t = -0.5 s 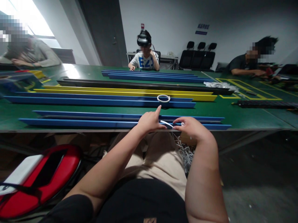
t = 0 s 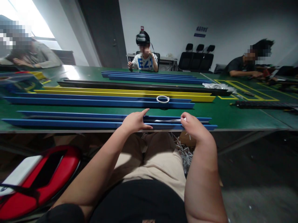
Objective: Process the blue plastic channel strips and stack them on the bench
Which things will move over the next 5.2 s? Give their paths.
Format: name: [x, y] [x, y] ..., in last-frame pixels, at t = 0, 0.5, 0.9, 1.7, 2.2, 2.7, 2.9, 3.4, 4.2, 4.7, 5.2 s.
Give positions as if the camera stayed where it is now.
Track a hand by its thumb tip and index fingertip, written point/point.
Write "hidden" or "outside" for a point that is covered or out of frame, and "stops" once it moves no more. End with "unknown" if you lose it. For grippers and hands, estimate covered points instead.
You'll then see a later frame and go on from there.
blue plastic channel strip: [112, 122] [94, 122] [95, 122] [94, 122] [81, 120] [78, 120] [78, 121] [77, 120] [63, 121] [61, 121] [60, 121]
white tape backing strip: [173, 120] [176, 115] [169, 124] [172, 119] [177, 118] [173, 122] [174, 121] [184, 118] [176, 125] [176, 125] [191, 118]
left hand: [152, 129]/[149, 109] [136, 128]/[135, 113] [143, 129]/[143, 117] [157, 130]/[154, 117] [145, 126]/[143, 113] [150, 125]/[147, 115] [160, 125]/[157, 115] [167, 126]/[162, 116] [149, 128]/[147, 115] [164, 129]/[161, 117] [167, 128]/[162, 117]
right hand: [181, 119]/[180, 122] [189, 105]/[191, 109] [170, 124]/[171, 120] [174, 118]/[175, 121] [178, 114]/[183, 117] [173, 125]/[174, 122] [179, 123]/[176, 121] [185, 111]/[189, 117] [175, 126]/[176, 126] [176, 127]/[177, 128] [190, 116]/[195, 122]

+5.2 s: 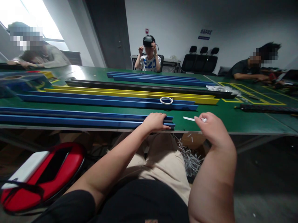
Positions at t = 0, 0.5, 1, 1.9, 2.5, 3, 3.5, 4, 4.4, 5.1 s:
blue plastic channel strip: [70, 118] [71, 119] [71, 119] [73, 119] [73, 119] [71, 118] [69, 118] [69, 119] [72, 117] [95, 120]
white tape backing strip: [196, 120] [208, 126] hidden hidden hidden hidden hidden hidden hidden hidden
small white paper scrap: hidden hidden [165, 173] [165, 173] [165, 173] [169, 173] [212, 135] hidden hidden hidden
left hand: [170, 128]/[166, 118] [171, 128]/[166, 118] [171, 128]/[166, 118] [171, 128]/[165, 118] [171, 128]/[165, 119] [171, 128]/[165, 119] [171, 128]/[165, 120] [169, 126]/[165, 119] [158, 127]/[154, 117] [154, 128]/[153, 115]
right hand: [195, 117]/[199, 124] [200, 125]/[203, 125] [198, 123]/[200, 122] [182, 126]/[181, 126] [179, 133]/[174, 134] [167, 165]/[170, 168] [217, 126]/[217, 124] [166, 115]/[165, 113] [154, 113]/[157, 118] [183, 116]/[184, 120]

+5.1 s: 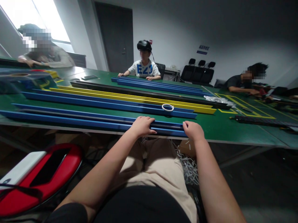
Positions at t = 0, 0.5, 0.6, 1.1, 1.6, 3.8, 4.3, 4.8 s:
blue plastic channel strip: [100, 122] [116, 123] [116, 124] [118, 124] [139, 126] [217, 85] [145, 109] [150, 125]
left hand: [156, 133]/[155, 121] [155, 131]/[151, 121] [155, 132]/[152, 121] [154, 133]/[153, 120] [139, 129]/[136, 117] [185, 149]/[187, 126] [146, 121]/[151, 99] [148, 130]/[146, 118]
right hand: [184, 123]/[184, 128] [173, 122]/[175, 127] [167, 122]/[170, 126] [167, 122]/[169, 126] [187, 123]/[187, 127] [212, 71]/[214, 63] [160, 123]/[158, 107] [160, 131]/[156, 119]

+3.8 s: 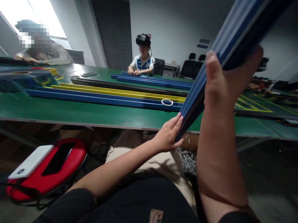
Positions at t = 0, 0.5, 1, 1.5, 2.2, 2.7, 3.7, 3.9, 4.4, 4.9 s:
blue plastic channel strip: [212, 77] [145, 103] [150, 119] [152, 119] [186, 122] [207, 123] [218, 125] stops
left hand: [183, 139]/[185, 117] [147, 114]/[151, 93] [148, 124]/[147, 113] [150, 123]/[148, 113] [157, 122]/[151, 115] [144, 121]/[143, 112] [152, 123]/[150, 114] [152, 122]/[147, 117] stops
right hand: [207, 64]/[209, 57] [160, 116]/[158, 101] [160, 125]/[156, 113] [157, 114]/[162, 115] [165, 113]/[166, 116] [185, 113]/[185, 118] [170, 115]/[169, 116] stops

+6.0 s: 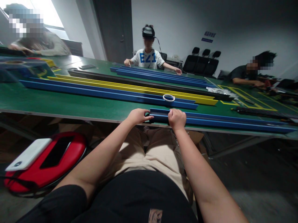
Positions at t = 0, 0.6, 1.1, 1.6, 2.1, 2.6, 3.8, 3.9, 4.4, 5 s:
left hand: [153, 117]/[149, 113] [153, 117]/[149, 115] [153, 117]/[149, 114] [152, 119]/[150, 113] [152, 119]/[150, 113] [151, 120]/[150, 114] [150, 119]/[152, 114] [150, 119]/[152, 113] [150, 119]/[153, 114] [153, 116]/[156, 113]

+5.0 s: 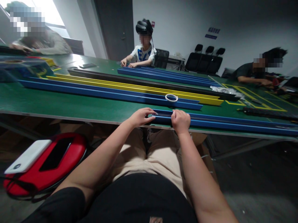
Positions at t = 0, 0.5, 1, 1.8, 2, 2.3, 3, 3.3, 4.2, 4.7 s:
blue plastic channel strip: [227, 123] [229, 124] [230, 125] [230, 124] [230, 124] [229, 124] [206, 121] [205, 120] [192, 120] [185, 118]
white tape backing strip: hidden hidden [179, 117] [171, 118] [172, 116] [177, 117] [181, 113] [185, 115] [184, 118] [189, 120]
left hand: [155, 117]/[158, 114] [166, 120]/[171, 115] [174, 119]/[171, 106] [169, 120]/[168, 111] [170, 121]/[168, 111] [166, 122]/[164, 111] [150, 113]/[145, 105] [168, 119]/[162, 110] [158, 119]/[155, 109] [151, 116]/[149, 106]
right hand: [175, 112]/[173, 111] [167, 117]/[166, 112] [185, 110]/[184, 110] [168, 118]/[167, 116] [172, 115]/[170, 115] [183, 110]/[182, 111] [189, 111]/[188, 115] [195, 107]/[194, 117] [188, 119]/[187, 119] [196, 108]/[200, 117]

